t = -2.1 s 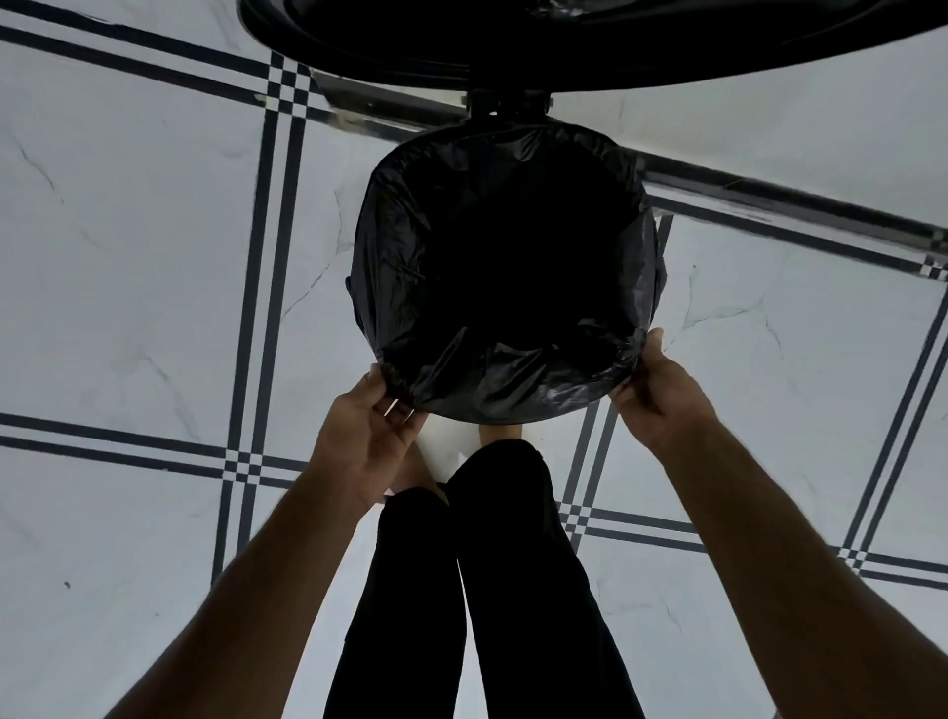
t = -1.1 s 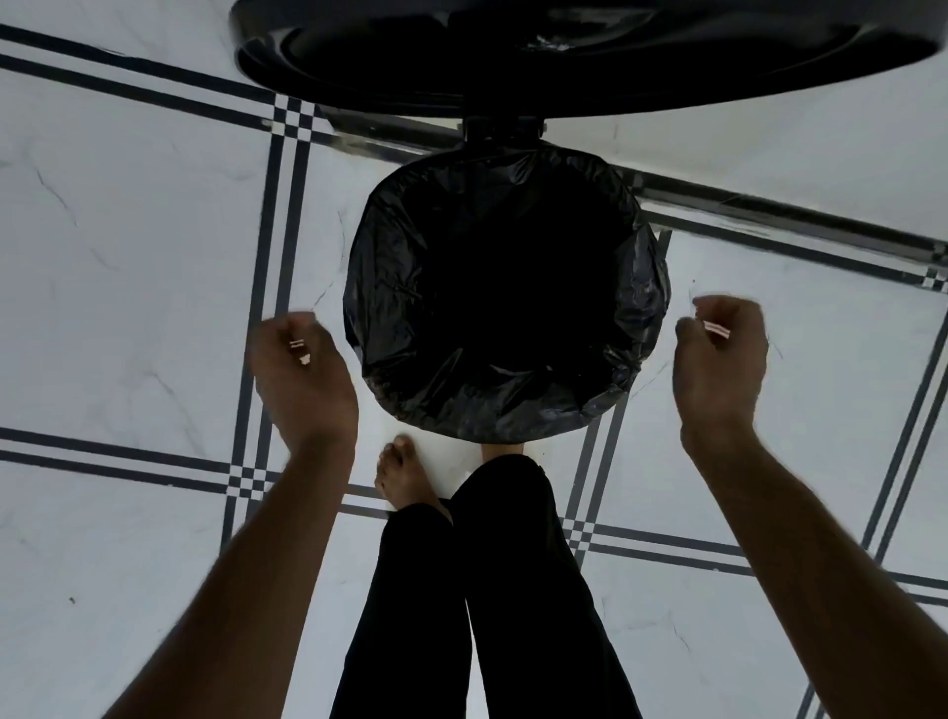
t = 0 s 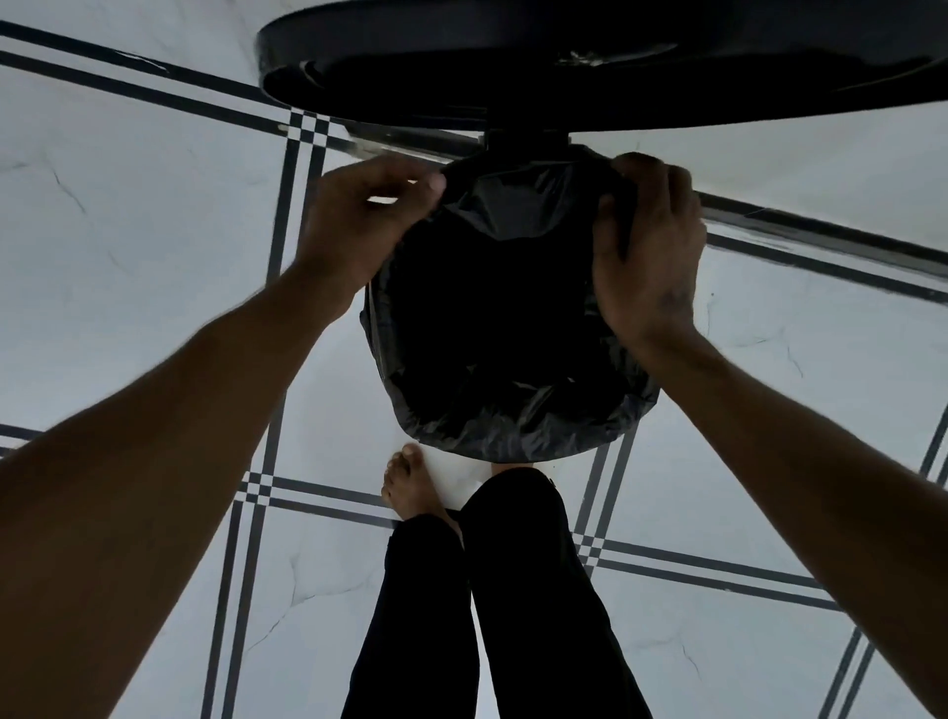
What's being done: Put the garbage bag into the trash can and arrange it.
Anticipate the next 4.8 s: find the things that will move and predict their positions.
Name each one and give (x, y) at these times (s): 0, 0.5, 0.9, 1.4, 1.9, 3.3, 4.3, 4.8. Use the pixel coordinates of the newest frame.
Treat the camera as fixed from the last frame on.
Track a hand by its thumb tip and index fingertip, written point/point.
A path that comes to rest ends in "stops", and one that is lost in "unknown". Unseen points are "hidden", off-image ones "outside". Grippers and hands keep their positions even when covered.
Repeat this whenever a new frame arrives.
black garbage bag: (510, 302) (517, 305) (519, 306) (516, 303) (518, 301) (535, 301) (542, 292) (548, 293)
left hand: (432, 180)/(434, 176) (387, 418)/(383, 409) unknown
right hand: (619, 197)/(622, 170) (591, 142)/(609, 174) (599, 140)/(617, 188) (677, 184)/(666, 189) (675, 195)/(656, 263) (691, 374)/(628, 376) (514, 302)/(506, 292) unknown

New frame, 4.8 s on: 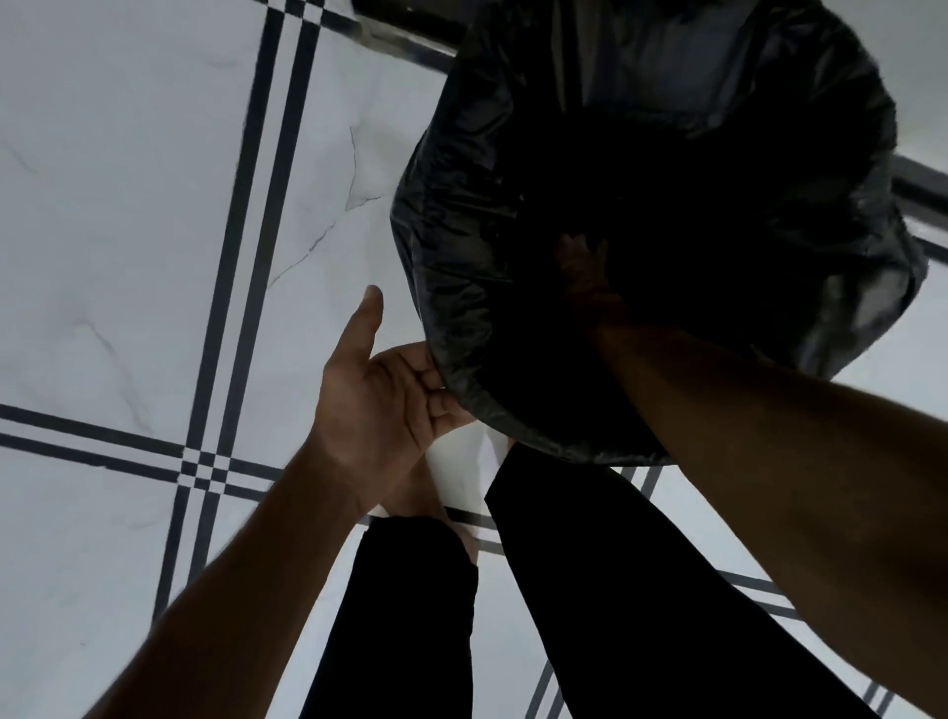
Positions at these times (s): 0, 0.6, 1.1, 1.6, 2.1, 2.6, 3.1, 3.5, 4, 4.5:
left hand: (385, 299)/(482, 352) (380, 299)/(482, 342) (368, 281)/(451, 334) (371, 278)/(458, 326) (381, 273)/(450, 319) (404, 371)/(476, 387) (453, 361)/(482, 363) (451, 368)/(464, 357) (392, 332)/(460, 344) (400, 211)/(414, 222)

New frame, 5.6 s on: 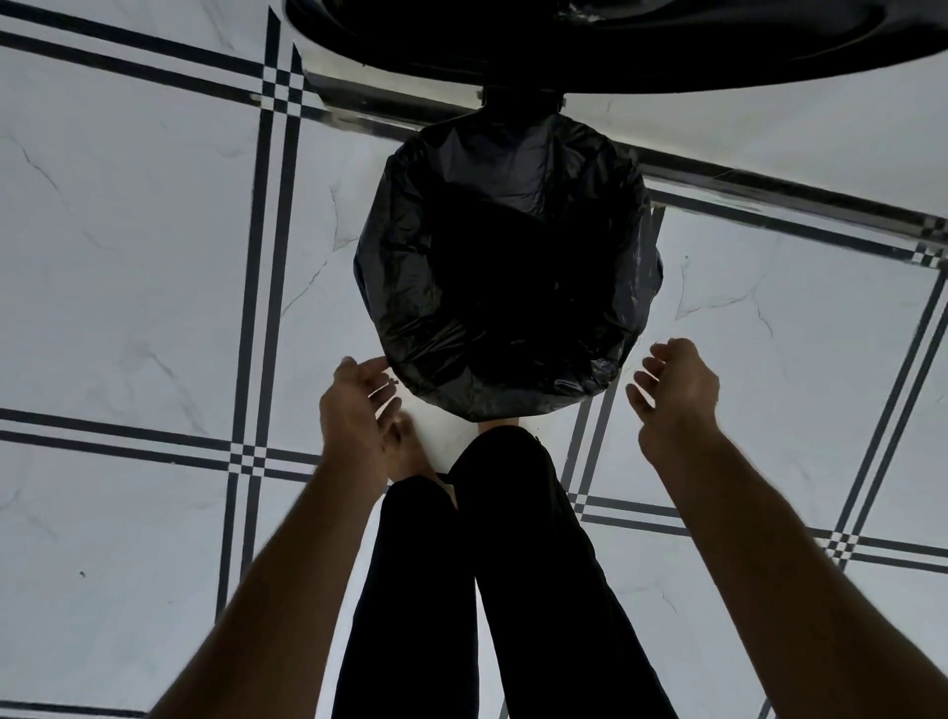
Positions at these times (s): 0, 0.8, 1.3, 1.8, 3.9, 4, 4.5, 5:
black garbage bag: (508, 264) (509, 261) (504, 263) (508, 260) (528, 258) stops
left hand: (352, 360)/(396, 361) (366, 370)/(427, 368) (335, 236)/(359, 240) (341, 197)/(379, 236) (368, 296)/(405, 303) (376, 307)/(415, 313) (383, 347)/(420, 341) (380, 335)/(422, 336)
right hand: (663, 350)/(644, 350) (651, 332)/(609, 344) (658, 235)/(651, 216) (658, 182)/(623, 224) (664, 328)/(634, 333) (659, 328)/(622, 329) (675, 320)/(637, 331) (631, 372)/(590, 378)

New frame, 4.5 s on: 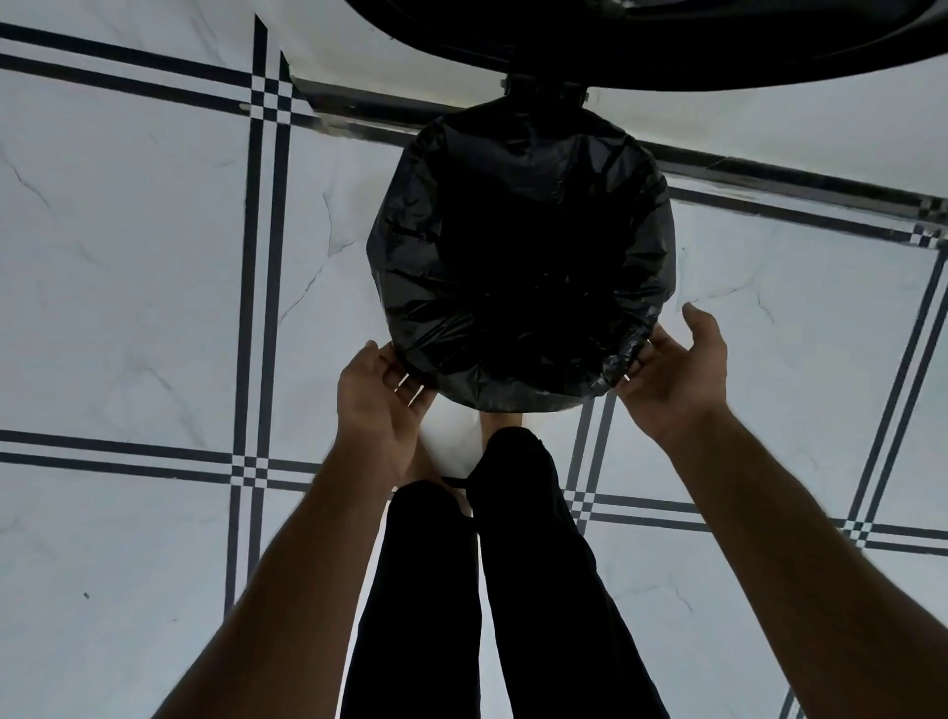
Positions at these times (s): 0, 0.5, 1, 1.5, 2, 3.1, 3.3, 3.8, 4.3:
left hand: (378, 348)/(415, 341) (375, 336)/(417, 336) (378, 347)/(428, 349) (380, 344)/(420, 344) (377, 341)/(423, 344) (372, 328)/(418, 341) (360, 326)/(402, 340) (372, 235)/(385, 242) (359, 187)/(369, 212)
right hand: (673, 308)/(635, 321) (632, 362)/(590, 372) (642, 354)/(583, 346) (663, 348)/(627, 353) (689, 302)/(638, 310) (679, 298)/(640, 310) (675, 316)/(652, 316) (637, 230)/(649, 190) (657, 195)/(685, 161)

